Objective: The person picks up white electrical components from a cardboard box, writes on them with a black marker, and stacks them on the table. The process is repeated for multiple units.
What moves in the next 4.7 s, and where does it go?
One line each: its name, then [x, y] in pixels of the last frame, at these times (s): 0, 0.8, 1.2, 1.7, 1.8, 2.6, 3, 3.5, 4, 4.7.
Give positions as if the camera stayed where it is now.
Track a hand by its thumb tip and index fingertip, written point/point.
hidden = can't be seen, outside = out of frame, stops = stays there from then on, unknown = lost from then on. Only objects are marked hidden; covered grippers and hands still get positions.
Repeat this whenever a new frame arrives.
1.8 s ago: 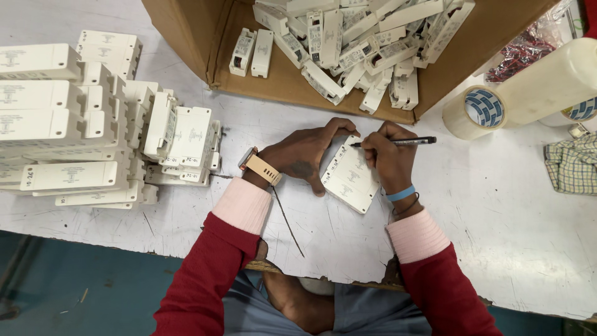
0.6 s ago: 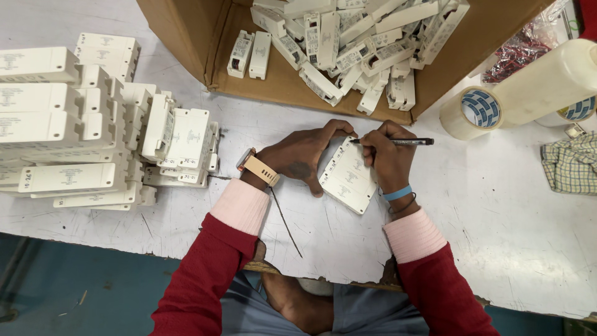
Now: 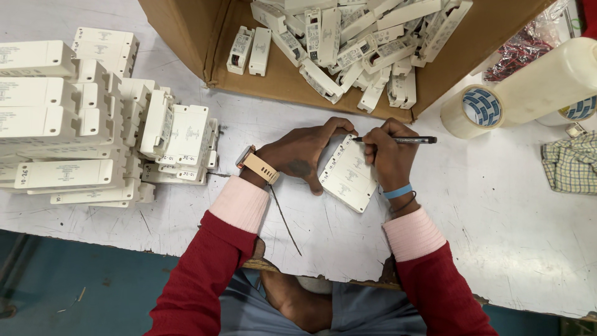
black marker: [396, 139] [363, 163] [302, 168] [243, 229] [238, 228] [259, 117] [238, 28] [300, 101] [311, 143] [360, 199]
row of four white electrical components: [351, 174] [335, 157] [279, 162] [218, 214] [213, 215] [188, 183] stops
white electrical component: [240, 49] [240, 49] [240, 49] [240, 49] [240, 49] [240, 49] [232, 38] [283, 121] [273, 151] [301, 180]
white electrical component: [260, 50] [260, 50] [260, 50] [260, 50] [260, 50] [260, 50] [281, 84] [307, 126] [273, 124] [335, 174]
white electrical component: hidden hidden hidden hidden hidden hidden hidden hidden [292, 108] [350, 159]
white electrical component: hidden hidden hidden hidden hidden hidden hidden hidden [358, 113] [392, 130]
left hand: [316, 198]/[349, 129] [313, 196]/[317, 124] [240, 206]/[229, 195] [205, 256]/[175, 232] [202, 259]/[172, 236] [180, 234]/[155, 234] [235, 215]/[230, 220] [234, 218]/[230, 222] [235, 219]/[230, 222] [304, 191]/[297, 171]
right hand: [373, 132]/[374, 143] [332, 198]/[345, 145] [277, 203]/[287, 158] [215, 260]/[224, 214] [213, 264]/[219, 219] [231, 96]/[246, 88] [219, 39]/[235, 3] [272, 90]/[286, 79] [295, 135]/[294, 131] [348, 185]/[349, 180]

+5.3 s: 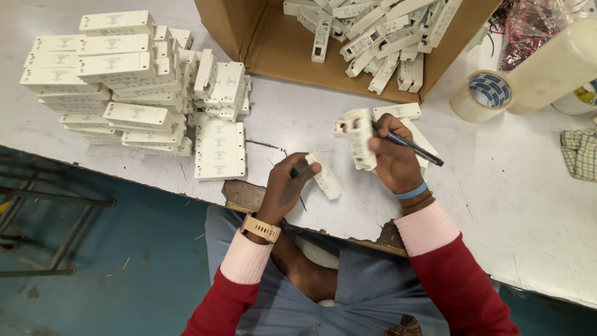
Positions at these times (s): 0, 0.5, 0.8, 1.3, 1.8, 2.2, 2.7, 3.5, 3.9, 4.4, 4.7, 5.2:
black marker: [409, 145] [374, 146] [394, 135] [389, 140] [392, 144] [413, 162] [397, 168] [382, 149] [375, 152] [377, 158] stops
white electrical component: [324, 176] [334, 182] [332, 160] [346, 151] [352, 145] [354, 153] [350, 163] [346, 161] stops
white electrical component: [362, 140] [339, 162] [346, 152] [356, 140] [359, 135] [360, 141] [358, 152] [343, 143] stops
white electrical component: [343, 128] [350, 127] [363, 117] [366, 130] [367, 123] [367, 129] [365, 141] [348, 131] stops
white electrical component: hidden hidden [391, 170] [391, 170] [391, 170] [400, 173] [444, 168] stops
left hand: [321, 164]/[315, 153] [328, 192]/[318, 140] [333, 178]/[332, 134] [337, 172]/[360, 104] [340, 166]/[363, 103] [337, 171]/[361, 115] [331, 177]/[364, 121] [326, 174]/[357, 124] stops
right hand: [366, 142]/[379, 134] [351, 142]/[361, 131] [362, 123]/[371, 122] [379, 121]/[385, 117] [372, 127]/[388, 126] [380, 152]/[400, 140] [381, 135]/[392, 137] [352, 149]/[349, 145] [348, 156]/[346, 152] [352, 156]/[351, 159] stops

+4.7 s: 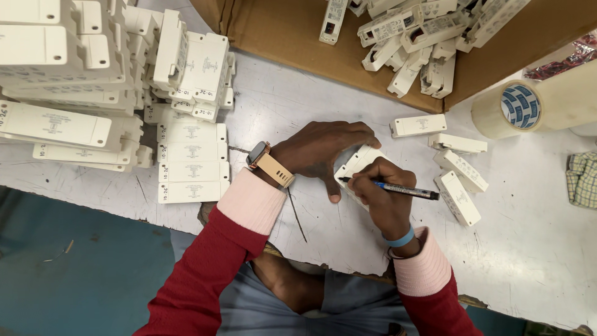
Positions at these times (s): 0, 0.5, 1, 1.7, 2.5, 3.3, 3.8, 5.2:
black marker: [391, 187] [391, 186] [395, 185] [397, 184] [409, 178] [407, 175] [409, 173] [417, 162]
white electrical component: [349, 186] [350, 186] [350, 187] [352, 188] [357, 191] stops
white electrical component: [355, 165] [355, 165] [355, 165] [355, 166] [361, 176] [362, 171] [362, 176] [370, 182]
white electrical component: [368, 154] [368, 154] [368, 154] [369, 155] [372, 157] [372, 156] [372, 156] [378, 166]
right hand: [358, 180]/[358, 184] [360, 178]/[359, 182] [364, 175]/[363, 181] [367, 171]/[367, 180] [377, 166]/[380, 176] [374, 164]/[378, 174] [378, 161]/[381, 173] [386, 153]/[389, 163]

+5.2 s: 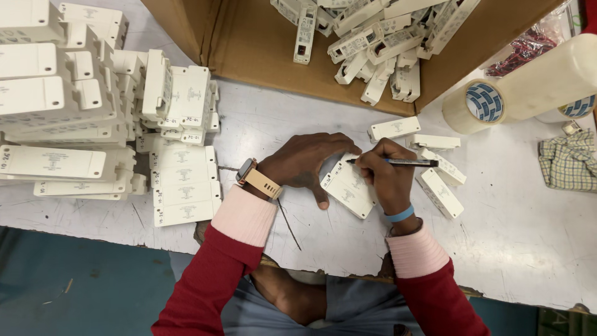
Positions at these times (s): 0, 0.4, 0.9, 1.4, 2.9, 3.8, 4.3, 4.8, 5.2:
black marker: [395, 161] [396, 162] [400, 161] [398, 160] [401, 168] [389, 164] [402, 158] [453, 188] [460, 163]
white electrical component: [344, 196] [345, 197] [345, 196] [345, 196] [217, 210] [178, 184] stops
white electrical component: [353, 185] [354, 186] [354, 185] [353, 184] [204, 191] [180, 163] stops
white electrical component: [358, 169] [360, 170] [359, 170] [358, 168] [190, 174] [181, 143] stops
white electrical component: [395, 129] [395, 129] [395, 129] [395, 129] [395, 129] [395, 129] [388, 139] [399, 166] [384, 171]
white electrical component: [436, 141] [436, 141] [436, 141] [436, 141] [436, 141] [436, 141] [436, 141] [436, 141] [423, 151]
left hand: [319, 211]/[356, 152] [320, 210]/[357, 149] [320, 211]/[357, 149] [319, 212]/[357, 146] [224, 237]/[150, 183] [168, 197]/[157, 207] [280, 244]/[265, 239] [395, 189]/[392, 135] [379, 187]/[387, 159]
right hand: [365, 156]/[369, 165] [364, 155]/[372, 165] [368, 153]/[373, 163] [368, 152]/[373, 163] [377, 132]/[377, 137] [363, 136]/[360, 141] [386, 156]/[397, 142] [407, 165]/[421, 167] [445, 149]/[451, 143]

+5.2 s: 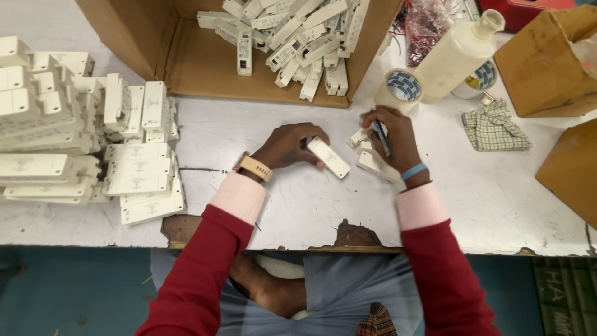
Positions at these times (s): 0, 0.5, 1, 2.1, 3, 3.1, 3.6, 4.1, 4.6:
black marker: [382, 136] [382, 130] [358, 144] [416, 143] [399, 131] [402, 130] [390, 135] [410, 144] [408, 158]
white electrical component: [327, 158] [324, 161] [327, 162] [327, 166] [327, 169] stops
white electrical component: [359, 137] [351, 147] [335, 150] [336, 155] [333, 159] stops
white electrical component: [371, 151] [371, 151] [371, 151] [372, 131] [338, 144] [338, 145] [335, 147] stops
white electrical component: [376, 167] [376, 167] hidden [386, 132] [364, 126] [369, 124] [357, 134] [388, 153] [380, 156]
left hand: [321, 170]/[324, 146] [313, 175]/[316, 150] [318, 170]/[323, 117] [316, 181]/[323, 145] [315, 182]/[330, 137] [316, 183]/[329, 137] [316, 189]/[329, 132] stops
right hand: [368, 128]/[369, 121] [358, 127]/[363, 123] [333, 145]/[341, 135] [381, 135]/[391, 130] [373, 118]/[382, 119] [378, 117]/[384, 119] [364, 127]/[376, 125] [383, 138]/[419, 136] [387, 147]/[411, 152]

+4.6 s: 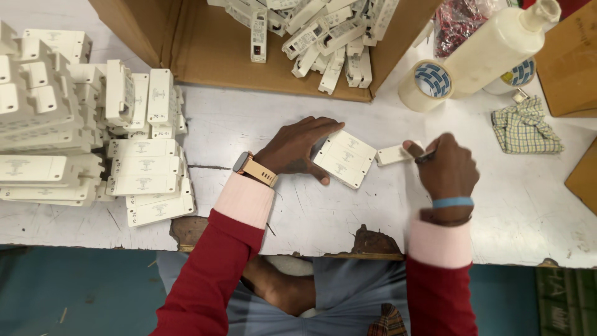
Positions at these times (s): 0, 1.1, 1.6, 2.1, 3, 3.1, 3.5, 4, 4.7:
black marker: [427, 157] [408, 138] [394, 148] [390, 150] [354, 156] stops
white electrical component: [338, 170] [338, 167] [342, 169] [336, 175] [315, 170] stops
white electrical component: [345, 159] [345, 155] [348, 157] [343, 163] [316, 150] stops
white electrical component: [354, 147] [353, 144] [354, 144] [350, 150] [322, 138] stops
white electrical component: [396, 153] [361, 130] [358, 131] [357, 138] [341, 130] stops
left hand: [325, 187]/[340, 123] [329, 192]/[338, 101] [330, 192]/[345, 103] [317, 198]/[347, 108] [301, 185]/[327, 126] [300, 186]/[325, 125] [298, 184]/[328, 117] [298, 181]/[326, 122] [297, 185]/[324, 126]
right hand: [405, 145]/[431, 151] [377, 123]/[391, 114] [371, 126]/[383, 123] [373, 126]/[376, 126] [323, 157]/[326, 158] [322, 157]/[322, 160] [324, 157]/[323, 160] [325, 160]/[326, 166] [322, 158]/[325, 164]

